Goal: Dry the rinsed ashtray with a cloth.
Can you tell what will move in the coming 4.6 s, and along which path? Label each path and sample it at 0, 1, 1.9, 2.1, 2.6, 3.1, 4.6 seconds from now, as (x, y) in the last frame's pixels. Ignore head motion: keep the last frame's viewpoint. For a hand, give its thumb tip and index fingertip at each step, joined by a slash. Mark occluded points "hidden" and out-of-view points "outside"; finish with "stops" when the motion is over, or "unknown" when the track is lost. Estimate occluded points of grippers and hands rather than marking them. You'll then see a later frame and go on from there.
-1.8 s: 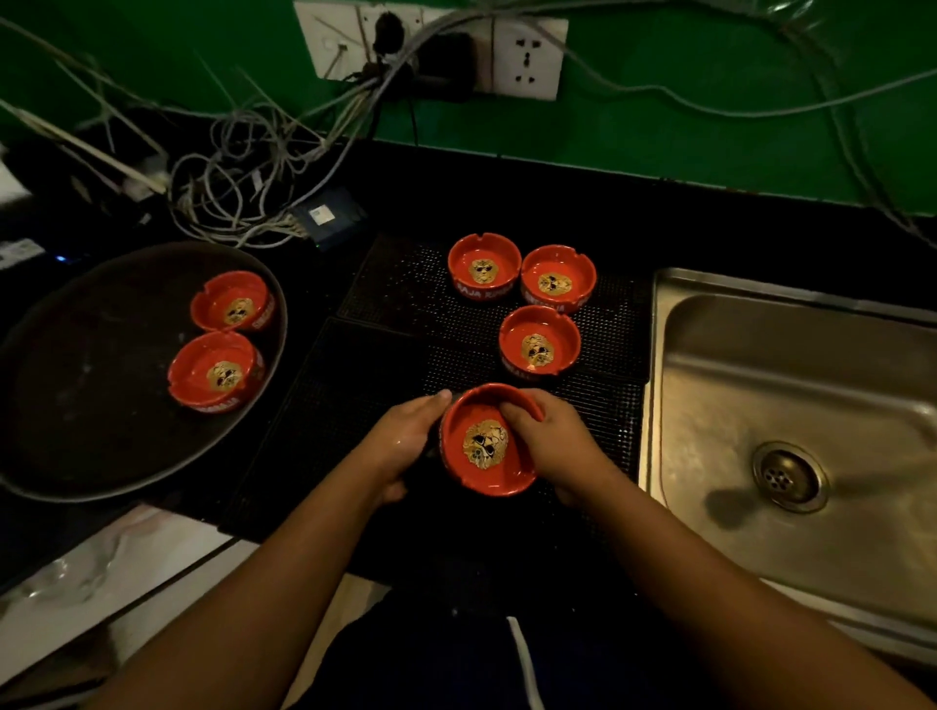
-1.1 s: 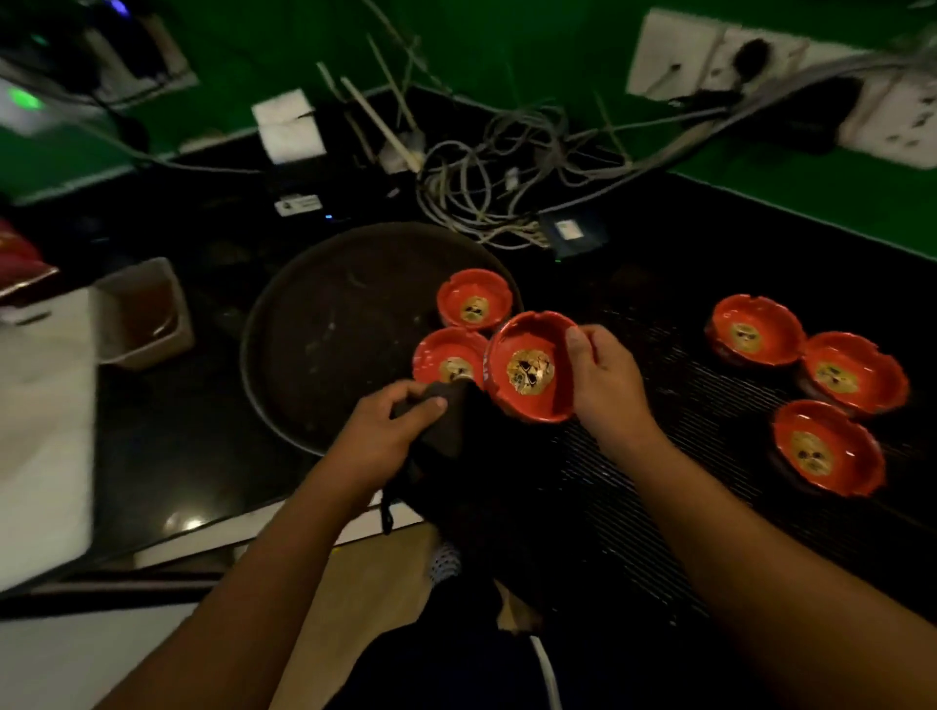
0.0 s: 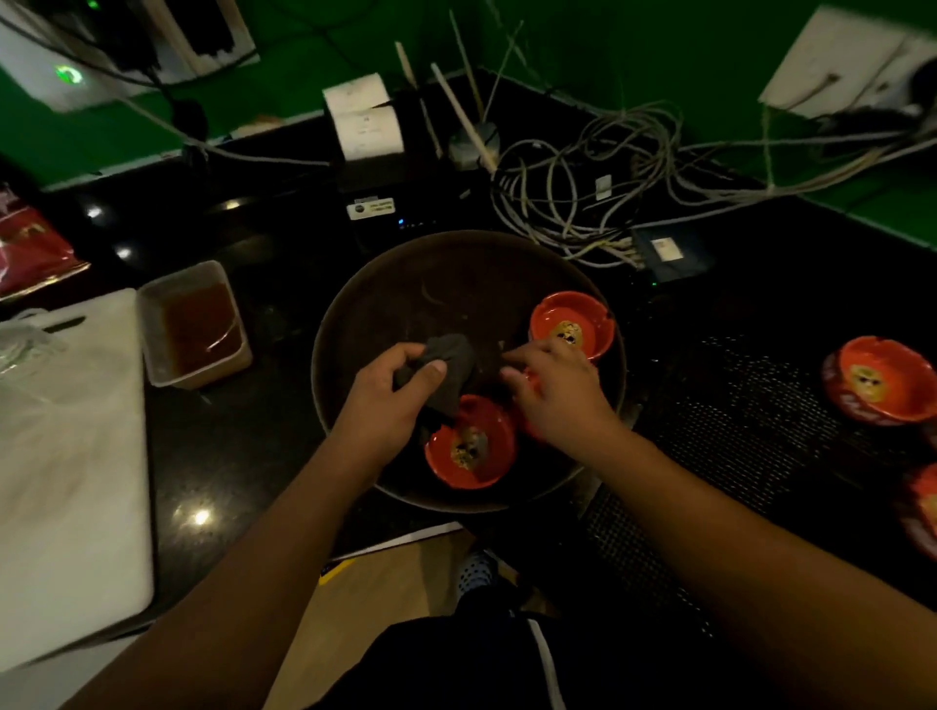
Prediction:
red ceramic ashtray: (922, 509) (922, 509) outside outside outside (910, 573) (917, 551)
dark grey and green cloth: (444, 375) outside outside outside outside outside outside
left hand: (442, 354)/(449, 347) (936, 498)/(890, 455) outside outside outside (908, 502)/outside outside
right hand: (504, 366)/(502, 349) outside outside outside outside outside outside

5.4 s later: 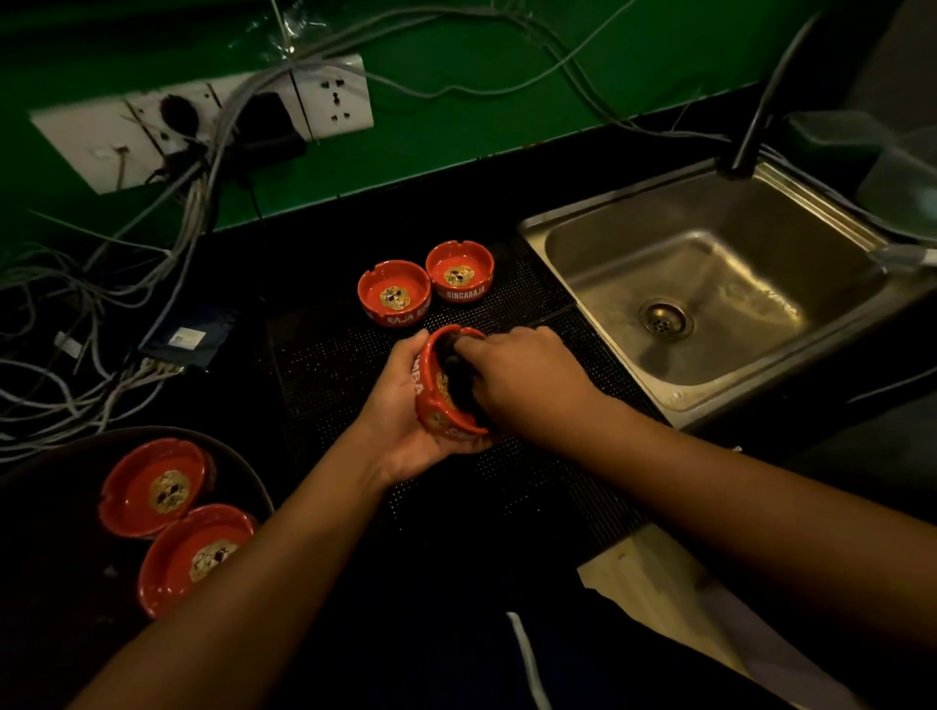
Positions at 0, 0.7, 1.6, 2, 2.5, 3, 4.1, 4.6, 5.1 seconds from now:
red ceramic ashtray: (451, 384) (450, 395) (492, 416) (473, 408) (460, 413) (480, 439) (480, 365) (481, 327) (505, 371)
dark grey and green cloth: (461, 381) (474, 451) (543, 451) (494, 345) (529, 318) (483, 402) (527, 338) (476, 404) (421, 390)
left hand: (425, 334)/(488, 353) (438, 348)/(480, 370) (500, 454)/(500, 414) (460, 348)/(473, 388) (436, 343)/(438, 400) (462, 350)/(474, 390) (435, 300)/(468, 331) (452, 382)/(471, 376) (397, 336)/(441, 347)
right hand: (464, 368)/(452, 342) (459, 432)/(440, 439) (507, 408)/(503, 402) (518, 322)/(492, 313) (516, 332)/(540, 322) (462, 356)/(466, 369) (512, 294)/(490, 319) (529, 278)/(481, 304) (528, 309)/(497, 340)

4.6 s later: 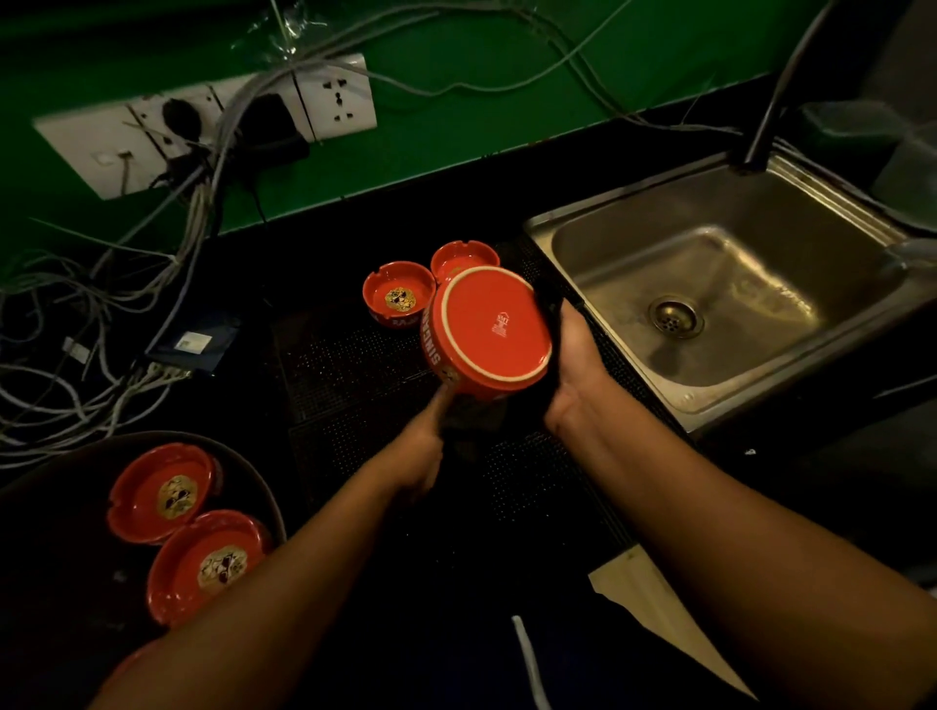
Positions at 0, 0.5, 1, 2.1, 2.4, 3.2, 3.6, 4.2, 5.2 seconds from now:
red ceramic ashtray: (488, 331) (512, 376) (502, 399) (488, 361) (496, 403) (491, 372) (500, 439) (551, 369) (601, 355)
dark grey and green cloth: (483, 408) (427, 395) (456, 397) (439, 362) (457, 367) (438, 358) (468, 388) (503, 372) (537, 362)
left hand: (459, 386)/(479, 380) (402, 340)/(447, 351) (469, 340)/(491, 367) (430, 315)/(472, 335) (479, 321)/(493, 369) (457, 309)/(480, 336) (502, 357)/(507, 398) (558, 389)/(553, 338) (562, 317)/(555, 318)
right hand: (537, 280)/(487, 307) (536, 313)/(504, 344) (514, 331)/(491, 368) (527, 318)/(494, 347) (492, 337)/(494, 375) (532, 313)/(489, 351) (503, 381)/(486, 411) (559, 359)/(517, 360) (550, 273)/(561, 321)

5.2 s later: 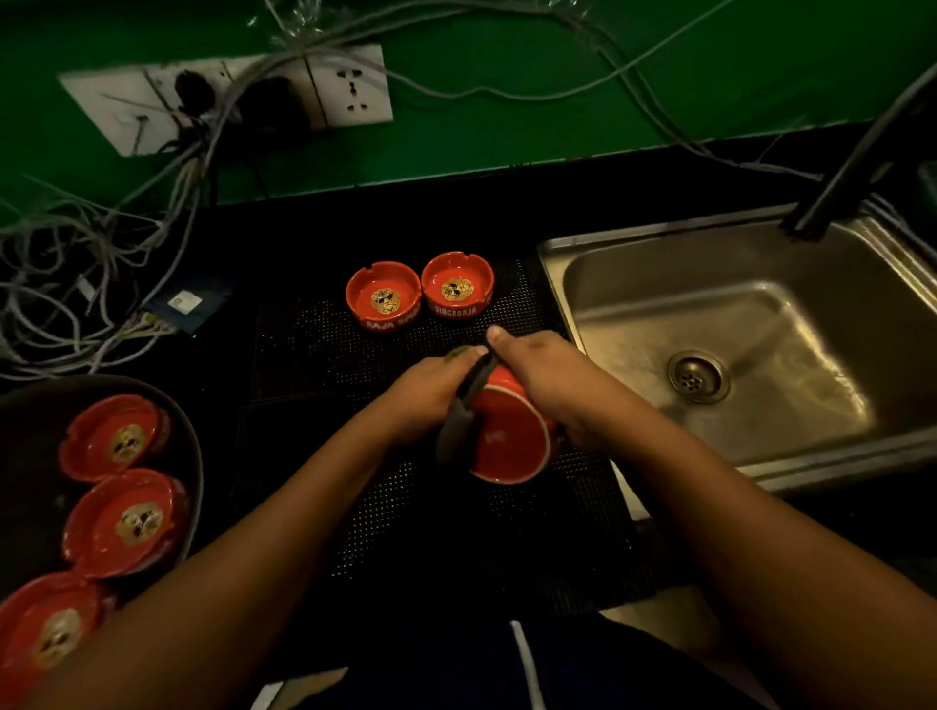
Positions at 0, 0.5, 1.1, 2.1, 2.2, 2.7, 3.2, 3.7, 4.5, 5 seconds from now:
red ceramic ashtray: (507, 427) (450, 389) (410, 371) (408, 387) (364, 393) outside outside outside stops
dark grey and green cloth: (463, 410) (388, 401) (359, 428) (424, 421) (374, 423) outside outside outside (418, 351) (548, 342)
left hand: (498, 369)/(500, 365) (462, 406)/(439, 399) (474, 416)/(447, 368) (450, 459)/(427, 377) (424, 460)/(398, 377) outside outside outside (419, 339)/(434, 343) (454, 274)/(431, 262)
right hand: (489, 322)/(485, 377) (442, 332)/(410, 393) (442, 336)/(414, 366) (433, 353)/(409, 380) (394, 363)/(366, 393) outside outside outside (447, 290)/(400, 319) (558, 304)/(528, 316)

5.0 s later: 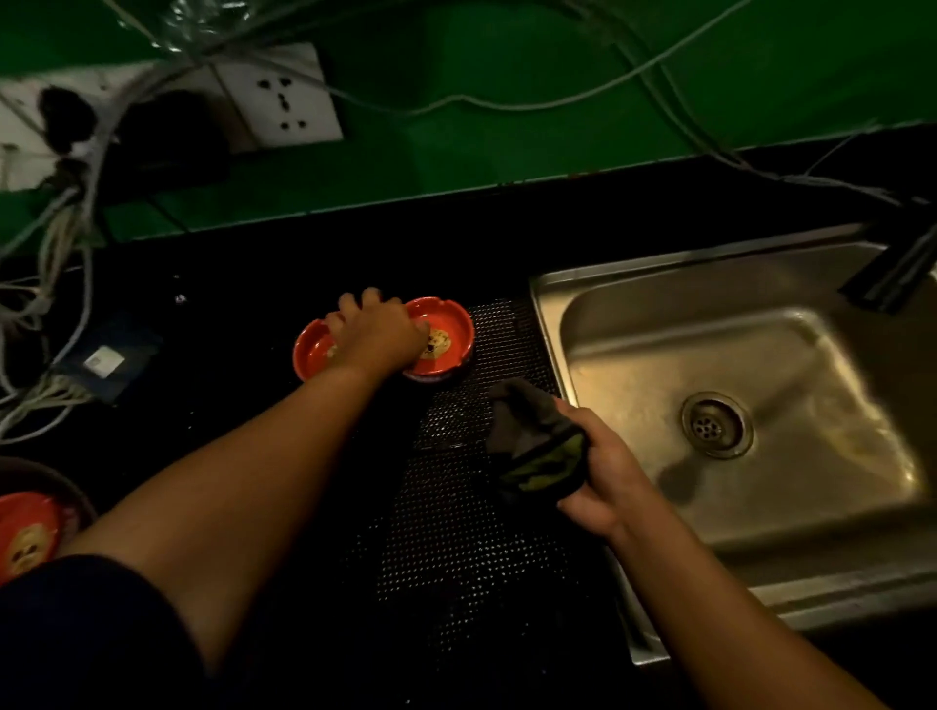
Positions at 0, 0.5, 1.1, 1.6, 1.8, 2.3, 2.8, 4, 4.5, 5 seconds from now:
red ceramic ashtray: (436, 338) (478, 359) (429, 430) (318, 554) (300, 566) (258, 598) (301, 590) (298, 630) (294, 601) (292, 597)
dark grey and green cloth: (533, 442) (563, 454) (533, 555) (282, 625) (195, 679) (229, 626) outside (265, 672) (276, 619) (315, 691)
left hand: (424, 328)/(398, 308) (452, 357)/(470, 297) (394, 465)/(403, 426) (249, 508)/(336, 546) (227, 531)/(320, 566) (191, 551)/(288, 594) (252, 546)/(331, 607) (246, 581)/(336, 656) (230, 552)/(338, 598) (234, 588)/(339, 582)
right hand: (545, 404)/(512, 395) (581, 418)/(547, 408) (571, 515)/(509, 483) (270, 651)/(284, 580) outside/(168, 635) (226, 645)/(211, 581) (241, 695)/outside (249, 651)/(263, 626) (294, 619)/(286, 566) (310, 644)/(280, 631)

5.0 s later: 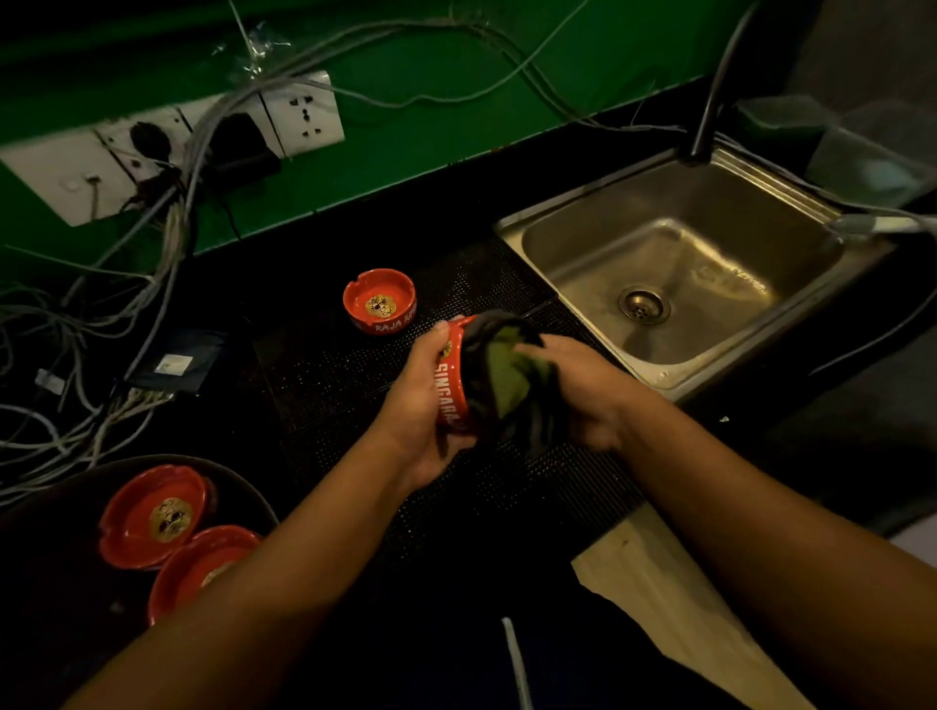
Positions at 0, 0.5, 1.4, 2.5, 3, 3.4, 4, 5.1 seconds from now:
red ceramic ashtray: (460, 375) (469, 385) (464, 372) (562, 343) (575, 310) (575, 318) (542, 332) (491, 395)
dark grey and green cloth: (512, 378) (520, 327) (516, 323) (532, 335) (552, 301) (551, 327) (521, 342) (437, 406)
left hand: (450, 324)/(490, 343) (418, 321)/(479, 356) (430, 324)/(456, 339) (505, 289)/(502, 292) (559, 299)/(539, 287) (547, 323)/(532, 295) (532, 356)/(512, 312) (448, 327)/(469, 352)
right hand: (499, 353)/(479, 352) (486, 377)/(504, 324) (527, 310)/(518, 302) (553, 300)/(513, 324) (582, 263)/(553, 285) (584, 270)/(553, 290) (542, 304)/(510, 332) (528, 338)/(497, 365)

